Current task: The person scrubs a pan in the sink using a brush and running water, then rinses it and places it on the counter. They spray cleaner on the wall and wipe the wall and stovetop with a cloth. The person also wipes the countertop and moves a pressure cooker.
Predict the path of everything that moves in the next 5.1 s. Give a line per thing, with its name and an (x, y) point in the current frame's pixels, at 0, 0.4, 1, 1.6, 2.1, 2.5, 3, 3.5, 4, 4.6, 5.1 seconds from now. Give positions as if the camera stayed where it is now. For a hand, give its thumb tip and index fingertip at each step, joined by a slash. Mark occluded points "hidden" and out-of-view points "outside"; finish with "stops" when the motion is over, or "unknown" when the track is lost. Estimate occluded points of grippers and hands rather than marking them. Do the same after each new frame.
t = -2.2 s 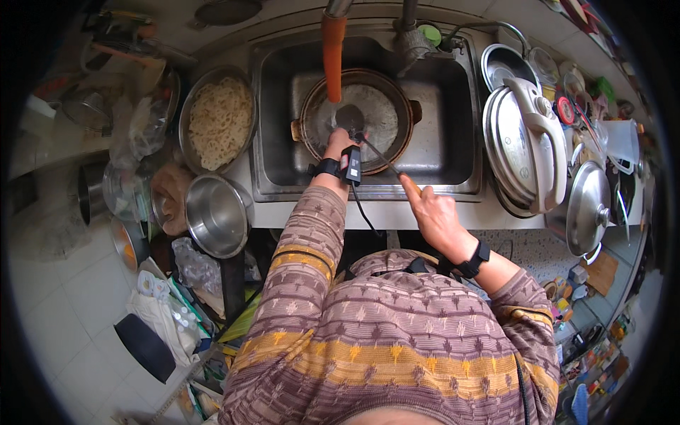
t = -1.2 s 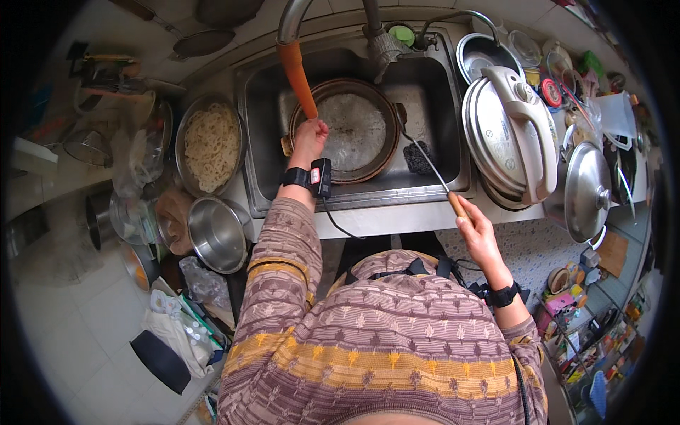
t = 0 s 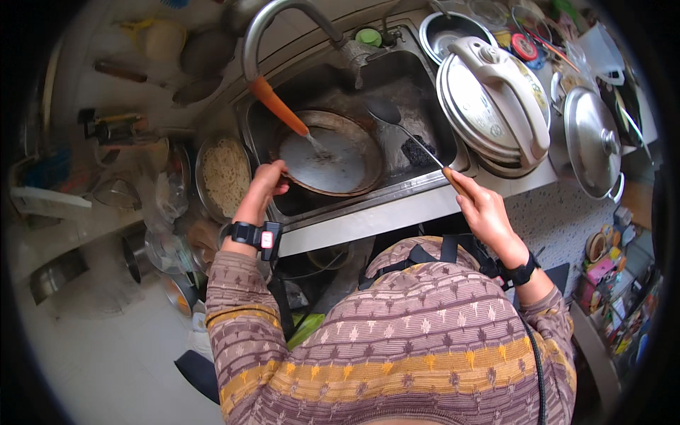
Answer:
round two-handled metal pan: (327, 154) (283, 150) (264, 171) (260, 180) (266, 178) (260, 189) (262, 198) (267, 206) (270, 211) (281, 217) (311, 215)
metal spatula with wooden handle: (419, 145) (414, 143) (388, 122) (378, 89) (389, 122) (399, 133) (429, 152) (434, 154) (420, 144) (414, 144) (429, 156)
left hand: (284, 164)/(286, 172) (234, 150)/(224, 156) (212, 172)/(205, 178) (211, 186)/(205, 194) (213, 191)/(208, 198) (209, 204)/(204, 213) (230, 251)/(225, 257) (246, 267)/(240, 273) (262, 281)/(255, 288) (285, 295)/(275, 300) (309, 297)/(297, 300)
right hand: (461, 195)/(454, 172) (450, 166)/(445, 158) (377, 64)/(390, 68) (372, 30)/(385, 33) (369, 73)/(386, 75) (410, 151)/(416, 146) (463, 187)/(451, 166) (462, 183)/(460, 172) (469, 177)/(459, 166) (477, 186)/(462, 165) (496, 199)/(484, 178)

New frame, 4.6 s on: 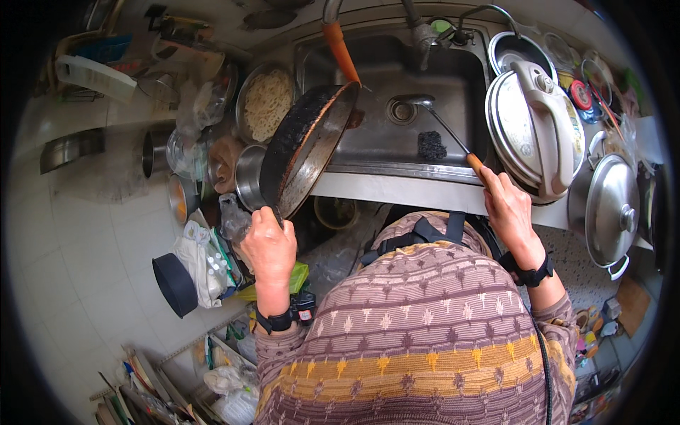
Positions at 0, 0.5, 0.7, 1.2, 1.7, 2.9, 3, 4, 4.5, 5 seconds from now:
round two-handled metal pan: (307, 149) (334, 157) (340, 168) (347, 185) (368, 175) (356, 167) (358, 166) (358, 166) (363, 148) (362, 118)
metal spatula with wooden handle: (449, 131) (459, 144) (475, 152) (350, 137) (456, 129) (580, 115) (582, 117) (594, 128) stops
pressure cooker lid: (534, 129) (534, 129) (534, 129) (534, 129) (534, 129) (534, 129) (534, 129) (537, 127) (595, 192) (608, 347)
left hand: (283, 220)/(272, 220) (304, 231)/(292, 227) (303, 225)/(298, 226) (312, 228)/(312, 232) (307, 209)/(308, 211) (304, 201)/(302, 202) (304, 201)/(301, 202) (304, 199)/(303, 204) (303, 174)/(302, 176) (301, 78)/(291, 75)
right hand: (492, 193)/(486, 166) (505, 210)/(501, 184) (515, 234)/(515, 209) (468, 204)/(426, 177) (507, 245)/(521, 216) (599, 165)/(599, 150) (600, 165)/(599, 151) (551, 129)/(563, 113) (606, 247)/(624, 229) (563, 353)/(574, 360)

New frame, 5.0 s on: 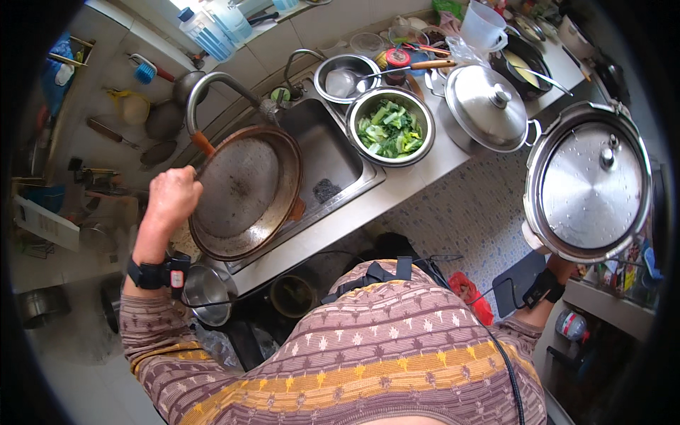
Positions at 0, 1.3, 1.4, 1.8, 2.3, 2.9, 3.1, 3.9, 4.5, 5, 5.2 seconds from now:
round two-handled metal pan: (245, 192) (465, 100) (513, 79) (585, 63) (588, 76) (574, 69) (559, 64) (564, 75) (569, 79) (566, 78) (563, 76)
pressure cooker lid: (588, 183) (600, 260) (601, 264) (597, 293) (605, 270) (630, 180) (636, 151) hidden (589, 34) (600, 40) (600, 40)
left hand: (191, 183)/(185, 185) (426, 215)/(431, 193) (507, 143)/(504, 133) (568, 44)/(571, 49) (576, 61)/(572, 57) (566, 62)/(566, 66) (552, 63)/(551, 66) (570, 92)/(568, 92) (579, 101)/(575, 100) stops
right hand: (558, 234)/(573, 225) (579, 262)/(586, 260) (582, 266)/(589, 263) (588, 277)/(591, 277) (602, 253)/(602, 254) (629, 194)/(628, 191) (637, 159)/(635, 155) unknown

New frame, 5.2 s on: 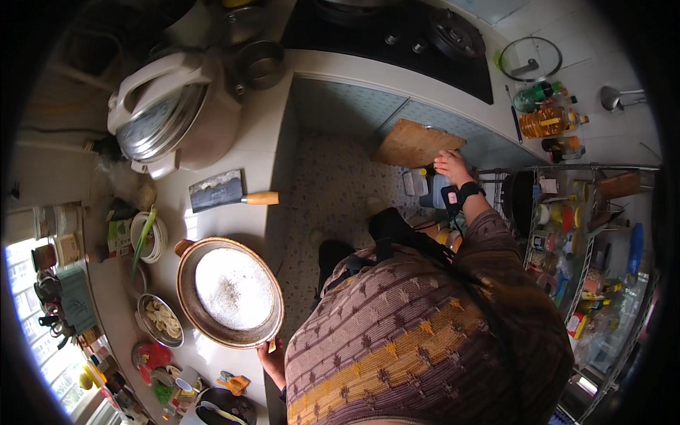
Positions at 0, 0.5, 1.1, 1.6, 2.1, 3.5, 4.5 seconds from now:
round two-handled metal pan: (229, 292) (232, 311) (291, 224) (295, 219) (273, 245) (284, 219) (387, 166)
wooden cutting board: (418, 145) (418, 145) (418, 142) (410, 149) (361, 162) (314, 149) (314, 149)
light blue cabinet door: (446, 123) (446, 123) (446, 123) (446, 123) (446, 123) (446, 123) (456, 160)
left hand: (262, 342)/(263, 336) (271, 374)/(274, 364) (335, 328)/(329, 316) (321, 321)/(313, 306) (305, 353)/(304, 340) (292, 333)/(286, 314) (368, 207)/(373, 209)
right hand: (439, 148)/(437, 151) (443, 134)/(437, 137) (421, 136)/(422, 135) (410, 148)/(408, 151) (361, 155)/(358, 159) (409, 124)/(405, 121) (446, 169)/(443, 171)

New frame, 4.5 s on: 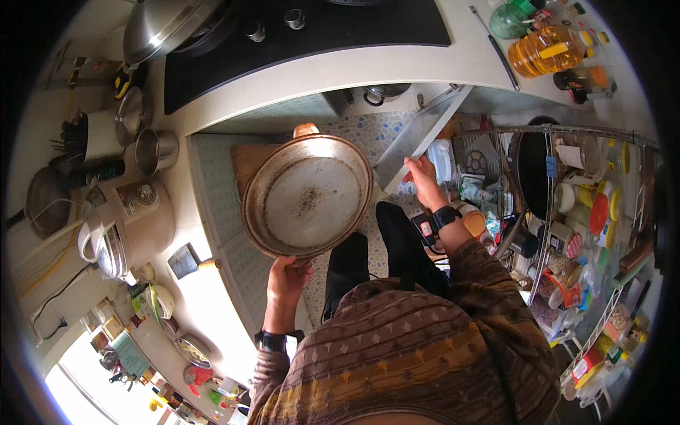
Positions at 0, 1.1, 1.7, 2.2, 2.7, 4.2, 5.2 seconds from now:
round two-handled metal pan: (308, 195) (390, 100) hidden hidden hidden hidden hidden
light blue cabinet door: (423, 136) (422, 137) (421, 142) (418, 141) (372, 102) (387, 104) (387, 104)
cleaver with wooden handle: (189, 261) (189, 261) (189, 261) (189, 261) (189, 261) (187, 270) (158, 310)
left hand: (289, 257)/(300, 253) (376, 97)/(384, 100) (363, 61)/(369, 61) (359, 102)/(366, 103) (277, 227)/(277, 222) (215, 264)/(222, 257) (220, 342)/(221, 329)
right hand: (405, 157)/(406, 159) (408, 173)/(406, 172) (407, 179)/(405, 174) (406, 172)/(404, 168) (375, 90)/(373, 92) (386, 175)/(391, 177) (258, 299)/(254, 296)

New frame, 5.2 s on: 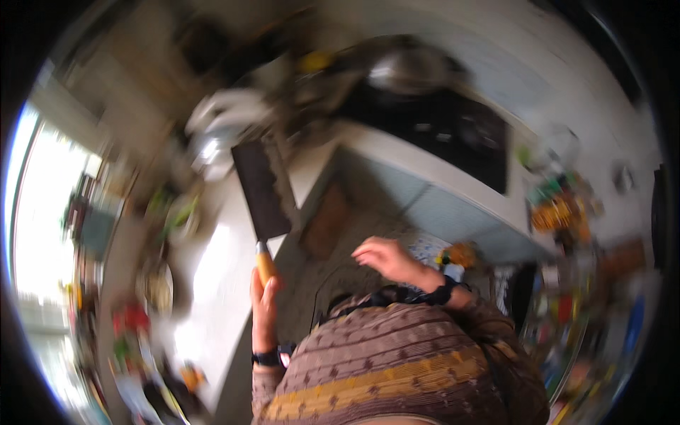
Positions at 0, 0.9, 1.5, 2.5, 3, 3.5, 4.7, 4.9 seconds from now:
cleaver with wooden handle: (261, 202) (619, 307) (618, 294) hidden hidden hidden hidden hidden
white spray bottle: hidden hidden hidden hidden hidden (621, 127) (505, 16) (500, 1)
left hand: (275, 278)/(276, 273) (436, 212)/(457, 193) (336, 211)/(338, 201) (325, 190)/(324, 180) (358, 167)/(353, 157) (404, 145)/(408, 138) (380, 214)/(381, 208) (377, 213)/(378, 210)
right hand: (365, 256)/(360, 254) (597, 310)/(591, 307) (607, 302)/(594, 306) unknown

